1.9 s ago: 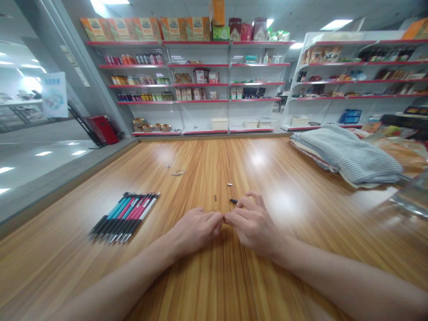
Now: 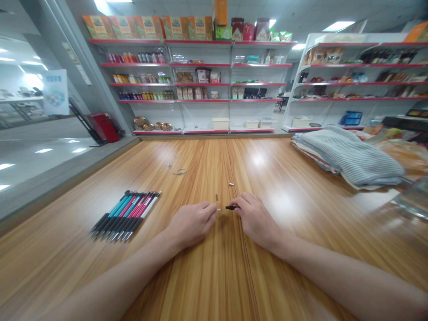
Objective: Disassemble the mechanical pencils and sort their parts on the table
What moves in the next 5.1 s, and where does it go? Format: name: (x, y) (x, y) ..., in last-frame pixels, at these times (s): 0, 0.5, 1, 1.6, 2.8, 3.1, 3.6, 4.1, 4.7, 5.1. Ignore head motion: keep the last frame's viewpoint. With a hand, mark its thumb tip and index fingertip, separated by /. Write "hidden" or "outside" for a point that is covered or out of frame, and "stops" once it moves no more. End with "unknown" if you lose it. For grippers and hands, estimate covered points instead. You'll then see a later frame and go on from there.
thin white pen refill: (219, 210) hidden hidden hidden hidden hidden hidden (222, 212) (207, 192) (225, 217)
black pen grip section: (231, 208) (227, 211) (226, 217) (227, 218) (224, 217) (228, 213) (234, 214) (232, 210) (221, 191) (244, 211)
left hand: (214, 213)/(210, 217) (216, 216)/(213, 220) (221, 222)/(220, 216) (221, 220)/(219, 221) (220, 221)/(219, 222) (221, 220)/(220, 220) (223, 221)/(224, 217) (218, 216)/(217, 219) (207, 195)/(206, 201) (220, 219)/(221, 220)
right hand: (239, 209)/(231, 208) (235, 212)/(227, 211) (232, 221)/(225, 217) (233, 219)/(226, 210) (230, 218)/(227, 219) (230, 218)/(225, 213) (230, 218)/(225, 211) (236, 212)/(227, 209) (216, 197)/(222, 195) (239, 216)/(239, 219)

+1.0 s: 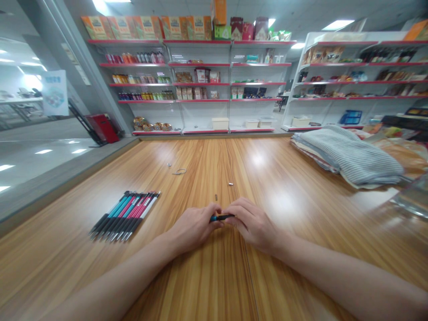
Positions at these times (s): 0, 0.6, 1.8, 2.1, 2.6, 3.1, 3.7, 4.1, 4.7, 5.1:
thin white pen refill: hidden hidden hidden hidden hidden (221, 212) (206, 192) (224, 217) stops
black pen grip section: (225, 217) (225, 217) (223, 217) (227, 213) (233, 214) (231, 210) (220, 191) (243, 211) (240, 211) (231, 214)
small metal spring: (216, 197) (216, 197) (216, 197) (216, 197) (216, 197) (216, 197) hidden hidden (229, 217) (227, 215)
left hand: (220, 222)/(219, 216) (220, 219)/(218, 220) (219, 221)/(218, 222) (220, 220)/(219, 220) (222, 221)/(223, 217) (217, 216)/(216, 219) (206, 195)/(205, 201) (219, 218)/(220, 219) (219, 219)/(219, 220) (221, 221)/(223, 221)
right hand: (230, 221)/(224, 217) (232, 218)/(225, 210) (229, 218)/(226, 218) (229, 217)/(224, 212) (229, 218)/(224, 211) (235, 212)/(226, 209) (215, 197)/(221, 195) (238, 215)/(238, 218) (236, 217)/(236, 219) (231, 216)/(230, 218)

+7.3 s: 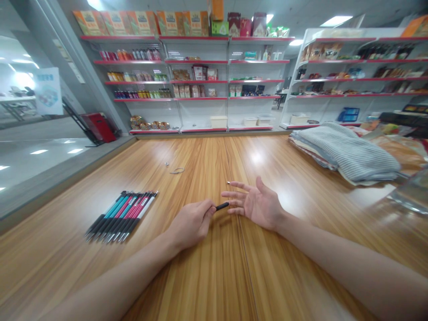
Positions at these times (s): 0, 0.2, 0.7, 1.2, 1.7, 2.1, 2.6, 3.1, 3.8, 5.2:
black pen grip section: (223, 206) (222, 206) (224, 211) (222, 214) (222, 216) (226, 216) (226, 210) (225, 207) (225, 221) (227, 216)
silver pen tip: (229, 183) (229, 183) (229, 183) (229, 183) (229, 183) (229, 183) (229, 183) (228, 183) (232, 221) hidden
left hand: (213, 210)/(213, 215) (213, 210)/(212, 216) (217, 216)/(218, 214) (219, 219)/(220, 217) (220, 221)/(219, 221) (220, 222)/(220, 219) (221, 217)/(220, 218) (222, 213)/(221, 214) (219, 224)/(215, 224) (222, 219)/(227, 218)
right hand: (256, 176)/(232, 185) (242, 196)/(232, 190) (231, 212)/(227, 204) (229, 214)/(230, 218) (228, 218)/(233, 223) (228, 221)/(230, 222) (233, 197)/(240, 215) (229, 185)/(232, 187) (236, 219)/(237, 221) (235, 215)/(243, 224)

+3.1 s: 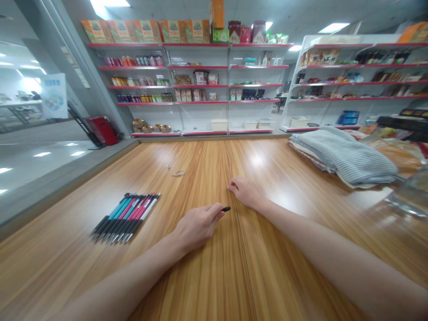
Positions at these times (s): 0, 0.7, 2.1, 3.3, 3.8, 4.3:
black pen grip section: (225, 210) (225, 223) (227, 218) (239, 201) (241, 201) (238, 204)
silver pen tip: (229, 186) (232, 223) hidden hidden hidden hidden
left hand: (222, 215)/(222, 216) (219, 226)/(216, 226) (223, 221)/(228, 220) (209, 200)/(207, 213) (209, 207)/(210, 205) (209, 206)/(214, 203)
right hand: (230, 188)/(232, 190) (236, 221)/(238, 224) (235, 217)/(243, 226) (249, 200)/(255, 211) (249, 196)/(258, 212) (245, 200)/(257, 214)

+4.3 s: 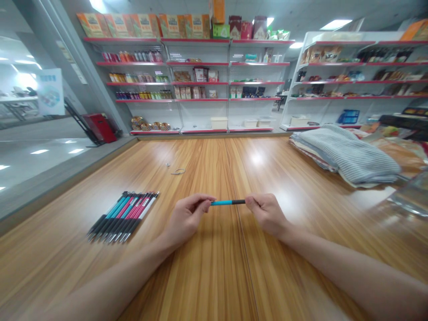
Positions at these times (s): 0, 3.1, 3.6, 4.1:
blue pen barrel: (220, 203) (110, 205) hidden hidden
black pen grip section: (239, 202) (96, 223) hidden hidden
left hand: (209, 205)/(215, 202) (115, 203)/(115, 200) unknown
right hand: (246, 198)/(258, 213) (231, 227)/(243, 233) stops

